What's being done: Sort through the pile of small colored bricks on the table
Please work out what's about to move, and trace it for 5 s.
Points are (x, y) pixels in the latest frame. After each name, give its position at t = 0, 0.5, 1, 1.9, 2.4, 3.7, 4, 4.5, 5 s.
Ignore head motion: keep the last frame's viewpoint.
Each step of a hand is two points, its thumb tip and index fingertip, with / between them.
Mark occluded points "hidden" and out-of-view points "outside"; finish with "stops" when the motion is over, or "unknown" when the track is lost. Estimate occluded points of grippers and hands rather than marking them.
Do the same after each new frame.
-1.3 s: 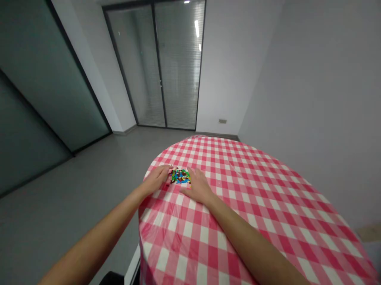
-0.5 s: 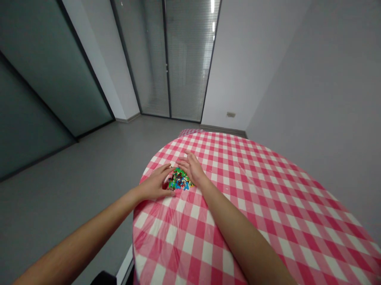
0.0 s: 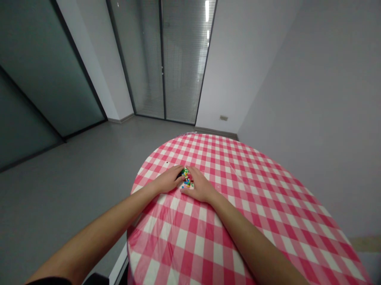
pile of small colored bricks: (186, 178) (170, 184) (182, 179) (178, 182) (172, 181) (170, 182) (175, 179) (178, 178) (179, 176)
left hand: (185, 177)/(189, 170) (171, 194)/(173, 167) (181, 178)/(182, 167) (179, 182)/(180, 164) (170, 166)/(170, 156) (161, 158)/(164, 156) (167, 173)/(164, 160) (179, 181)/(175, 162) (175, 162)/(179, 156)
right hand: (181, 189)/(183, 167) (171, 167)/(170, 163) (182, 183)/(182, 171) (176, 199)/(180, 173) (173, 163)/(173, 160) (162, 190)/(165, 177) (181, 171)/(181, 166) (182, 158)/(181, 152) (180, 175)/(185, 161)

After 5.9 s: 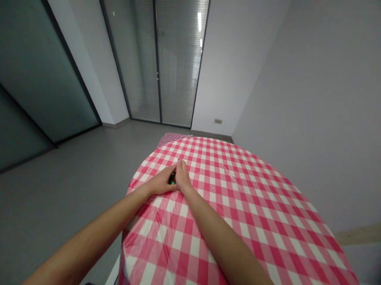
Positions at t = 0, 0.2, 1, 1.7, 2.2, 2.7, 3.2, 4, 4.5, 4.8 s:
left hand: (181, 187)/(183, 166) (179, 187)/(179, 166) (186, 178)/(177, 173) (209, 230)/(206, 202) unknown

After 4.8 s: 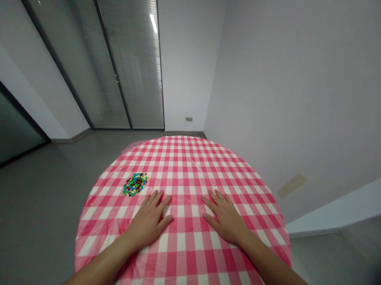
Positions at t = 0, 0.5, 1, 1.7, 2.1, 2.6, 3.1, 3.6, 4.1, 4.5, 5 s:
pile of small colored bricks: (135, 184) (135, 184) (135, 184) (141, 183) (142, 180) (145, 183) (149, 187) (160, 200) (160, 201) (163, 202) (174, 203)
right hand: (203, 214)/(202, 197) (204, 214)/(202, 197) (205, 213)/(202, 197) (206, 212)/(204, 194) (220, 196)/(222, 184) stops

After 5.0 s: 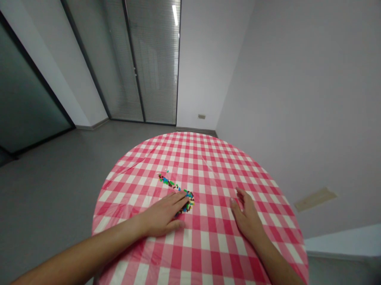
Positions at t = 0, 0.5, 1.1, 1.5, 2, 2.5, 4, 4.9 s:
pile of small colored bricks: (183, 199) (185, 209) (185, 209) (194, 209) (187, 210) (195, 208) stops
left hand: (187, 226)/(191, 200) (178, 191)/(179, 174) (181, 196)/(182, 177) (200, 224)/(203, 196) (174, 244)/(185, 195) (193, 217)/(196, 184) (188, 208)/(179, 205) (188, 199)/(176, 201)
right hand: (232, 198)/(236, 188) (231, 198)/(235, 188) (231, 198)/(235, 188) (230, 199)/(234, 188) (223, 207)/(225, 193) (196, 199)/(194, 177) (200, 209)/(209, 207) (192, 210)/(200, 207)

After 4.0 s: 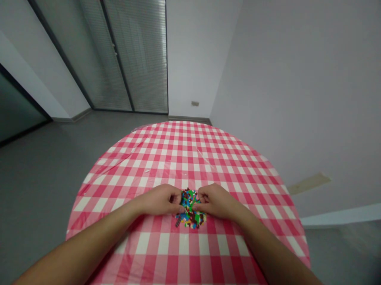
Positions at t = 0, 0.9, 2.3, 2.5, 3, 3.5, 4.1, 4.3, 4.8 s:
left hand: (183, 210)/(173, 207) (182, 200)/(169, 203) (181, 188)/(175, 193) (178, 184)/(173, 191) (185, 194)/(178, 194) (183, 192)/(174, 195) stops
right hand: (197, 208)/(207, 205) (189, 210)/(197, 206) (183, 199)/(196, 200) (185, 197)/(199, 200) (194, 189)/(209, 195) (205, 207)/(218, 201) (192, 217)/(206, 211) stops

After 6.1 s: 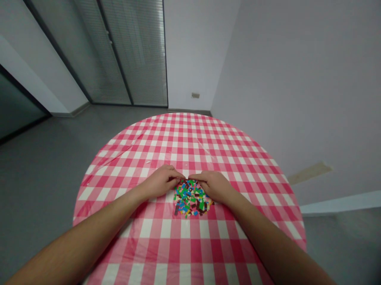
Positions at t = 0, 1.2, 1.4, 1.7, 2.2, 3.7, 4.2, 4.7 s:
small green brick: hidden hidden hidden hidden hidden (190, 180) (187, 180) (178, 169)
left hand: (180, 179)/(187, 181) (174, 180)/(184, 183) (175, 181)/(186, 183) (173, 180)/(185, 182) (172, 180)/(183, 181) (184, 181)/(186, 182) (185, 180)/(186, 181) (175, 170)/(176, 171)
right hand: (198, 180)/(189, 178) (197, 179)/(191, 179) (196, 182)/(191, 181) (192, 184)/(192, 183) (197, 185)/(191, 183) (193, 181)/(191, 181) (189, 180)/(187, 181) (200, 186)/(195, 188)

